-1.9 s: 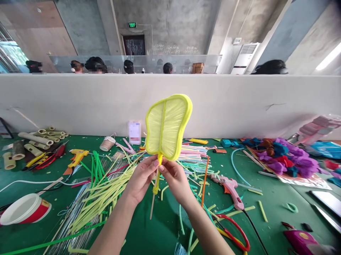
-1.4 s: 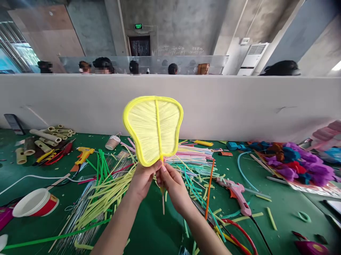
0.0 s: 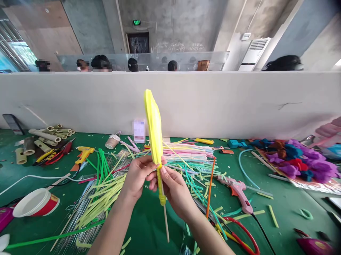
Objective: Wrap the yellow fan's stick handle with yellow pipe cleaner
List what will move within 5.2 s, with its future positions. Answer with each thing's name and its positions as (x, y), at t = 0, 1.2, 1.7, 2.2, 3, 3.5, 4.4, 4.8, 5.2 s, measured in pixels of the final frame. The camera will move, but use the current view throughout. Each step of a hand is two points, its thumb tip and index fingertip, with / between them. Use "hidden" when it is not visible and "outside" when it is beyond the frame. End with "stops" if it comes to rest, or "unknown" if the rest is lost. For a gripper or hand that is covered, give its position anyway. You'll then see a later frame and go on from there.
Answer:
yellow fan with stick handle: (157, 144) (144, 128) (154, 137) (155, 138) (144, 137) (157, 144) (181, 153) stops
left hand: (161, 161)/(165, 160) (148, 154)/(154, 152) (153, 153)/(157, 156) (154, 155)/(156, 158) (149, 152)/(150, 154) (154, 163)/(156, 168) (169, 170)/(172, 184) (174, 175)/(176, 173) (176, 176)/(178, 178)
right hand: (161, 166)/(150, 179) (155, 181)/(152, 197) (159, 180)/(152, 194) (158, 185)/(150, 201) (152, 171)/(145, 172) (173, 155)/(164, 153) (186, 152)/(180, 150) (192, 149)/(186, 146) (191, 151)/(183, 149)

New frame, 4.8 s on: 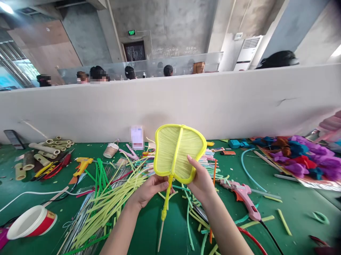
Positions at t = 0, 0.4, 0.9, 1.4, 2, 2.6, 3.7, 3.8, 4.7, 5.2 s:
yellow fan with stick handle: (175, 161) (174, 163) (159, 150) (162, 149) (157, 145) (160, 145) (129, 142) (117, 142) (96, 141) (101, 145)
left hand: (170, 184)/(173, 182) (172, 186)/(175, 188) (158, 169)/(156, 168) (152, 167)/(150, 165) (149, 164)/(150, 160) (155, 168)/(157, 164) (134, 162)/(132, 159) (123, 163)/(121, 160) (99, 156)/(102, 156) (107, 155)/(109, 159)
right hand: (187, 156)/(181, 152) (185, 159)/(179, 156) (189, 155)/(176, 152) (184, 157)/(184, 153) (174, 162)/(178, 156) (167, 167)/(163, 168) (179, 164)/(177, 163) (184, 161)/(183, 160) (144, 147)/(144, 143) (141, 154)/(142, 152)

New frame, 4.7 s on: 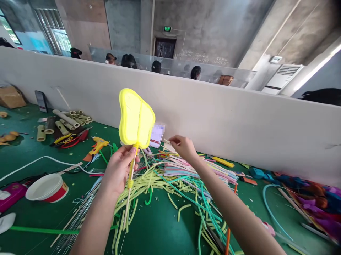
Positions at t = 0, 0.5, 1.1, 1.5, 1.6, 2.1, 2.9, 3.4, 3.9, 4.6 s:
yellow fan with stick handle: (137, 130) (136, 135) (142, 137) (147, 145) (146, 146) (149, 147) (138, 136) (159, 133) (177, 136) (187, 133)
yellow pipe cleaner: hidden hidden hidden hidden hidden (157, 155) (189, 108) (192, 191) (188, 188) (181, 192)
left hand: (140, 148)/(137, 147) (143, 148)/(140, 151) (146, 149)/(143, 152) (153, 156)/(149, 159) (152, 156)/(148, 160) (153, 157)/(151, 153) (144, 149)/(143, 152) (156, 161)/(165, 161) (172, 167)/(176, 160) (179, 178)/(180, 170)
right hand: (168, 148)/(169, 143) (160, 153)/(161, 151) (163, 148)/(163, 144) (161, 155)/(161, 152) (159, 156)/(159, 153) (156, 158)/(156, 153) (255, 42)/(244, 56) (196, 197)/(193, 196) (190, 194)/(185, 196) (183, 197)/(180, 206)

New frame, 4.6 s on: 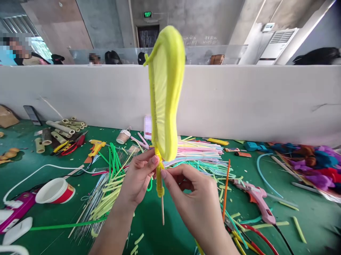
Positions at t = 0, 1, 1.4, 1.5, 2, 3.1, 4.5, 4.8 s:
yellow fan with stick handle: (163, 117) (129, 98) (123, 101) (126, 96) (140, 96) (114, 169) (175, 222) (179, 228)
yellow pipe cleaner: (163, 169) (181, 187) (181, 189) (181, 188) (220, 211) (173, 195) (238, 207) (210, 189)
left hand: (160, 157)/(161, 151) (160, 158)/(158, 152) (159, 157)/(157, 152) (161, 159)/(158, 157) (160, 156)/(159, 151) (152, 156)/(153, 151) (191, 181)/(189, 191) (188, 195)/(185, 205)
right hand: (164, 172)/(163, 180) (166, 169)/(161, 171) (169, 170)/(162, 170) (169, 168)/(162, 169) (168, 165)/(162, 164) (160, 160)/(162, 161) (194, 183)/(193, 179) (189, 198)/(180, 199)

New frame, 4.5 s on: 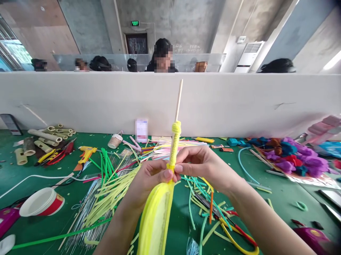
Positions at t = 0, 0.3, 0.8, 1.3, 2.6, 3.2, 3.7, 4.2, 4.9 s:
yellow fan with stick handle: (161, 202) (166, 208) (165, 195) (169, 202) (167, 196) (162, 208) (180, 191) (168, 193) (171, 187)
yellow pipe cleaner: (207, 183) (189, 174) (218, 187) (182, 177) (178, 165) (175, 176) (190, 163) (173, 171) (179, 157)
left hand: (173, 169)/(174, 179) (173, 182)/(173, 193) (168, 177)/(163, 172) (175, 184)/(175, 180) (176, 167)/(178, 176) (175, 181)/(173, 198) (160, 164)/(160, 158) (174, 175)/(175, 179) (171, 167)/(171, 167)
right hand: (175, 170)/(176, 167) (173, 182)/(166, 186) (168, 170)/(167, 174) (169, 178)/(169, 181) (177, 162)/(178, 167) (175, 180)/(171, 184) (176, 164)/(178, 169) (172, 167)/(171, 170) (165, 157)/(169, 161)

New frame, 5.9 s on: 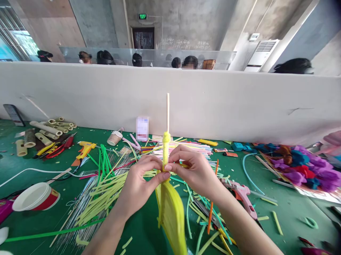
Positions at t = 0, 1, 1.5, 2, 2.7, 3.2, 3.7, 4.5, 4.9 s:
yellow fan with stick handle: (169, 200) (165, 199) (162, 213) (172, 196) (164, 193) (170, 194) (171, 194) (171, 209) (167, 206)
yellow pipe cleaner: (178, 165) (177, 167) (165, 179) (178, 164) (169, 163) (177, 164) (185, 168) (176, 178) (171, 178)
left hand: (170, 172)/(170, 173) (165, 177)/(164, 169) (169, 185)/(170, 192) (163, 168)/(164, 162) (167, 162)/(167, 156) (169, 162)/(168, 163) (176, 170)/(176, 167) (148, 157)/(161, 162) (176, 182)/(173, 181)
right hand: (163, 165)/(167, 168) (165, 165)/(168, 170) (164, 175)/(161, 177) (169, 158)/(171, 164) (166, 157)/(169, 162) (171, 162)/(169, 165) (175, 164)/(171, 167) (171, 173)/(178, 179) (171, 175)/(174, 182)

